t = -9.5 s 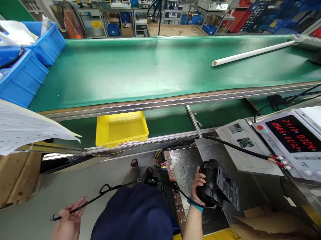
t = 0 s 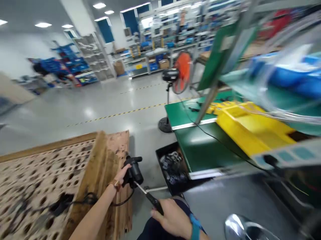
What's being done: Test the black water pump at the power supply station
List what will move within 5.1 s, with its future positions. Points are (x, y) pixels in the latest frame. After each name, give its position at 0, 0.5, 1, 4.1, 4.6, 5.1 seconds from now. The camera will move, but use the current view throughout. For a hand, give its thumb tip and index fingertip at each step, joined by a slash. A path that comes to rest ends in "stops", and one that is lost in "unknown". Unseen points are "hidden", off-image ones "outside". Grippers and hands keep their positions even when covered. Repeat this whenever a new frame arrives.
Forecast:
black water pump with power cord: (133, 171) (134, 172) (132, 174) (136, 176) stops
black air blow gun with metal nozzle: (154, 202) (149, 203) (154, 187) hidden (170, 169) (166, 171)
left hand: (135, 165)/(132, 168) (132, 165)/(131, 167) (130, 168)/(127, 169) (130, 171)/(130, 176) (128, 173)/(129, 178) (138, 178)/(130, 166)
right hand: (152, 210)/(155, 213) (147, 210)/(150, 216) (150, 197)/(152, 201) unknown

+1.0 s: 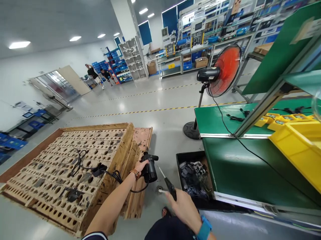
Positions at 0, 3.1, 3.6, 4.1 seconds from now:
black water pump with power cord: (149, 168) (153, 171) stops
black air blow gun with metal nozzle: (170, 187) hidden (190, 175) (186, 176)
left hand: (149, 162)/(147, 162) (148, 165)/(148, 169) (147, 166)/(146, 170) (155, 173)/(149, 160)

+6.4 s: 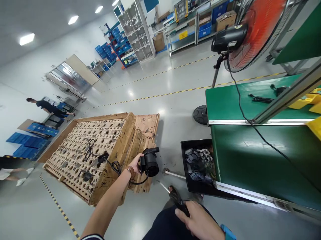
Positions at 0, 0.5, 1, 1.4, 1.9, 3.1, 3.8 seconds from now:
black water pump with power cord: (150, 163) (148, 167) (146, 173) (153, 175) (155, 177) (156, 182) (156, 183)
black air blow gun with metal nozzle: hidden (185, 184) (201, 180) (203, 178) (197, 185) (180, 186) (189, 197)

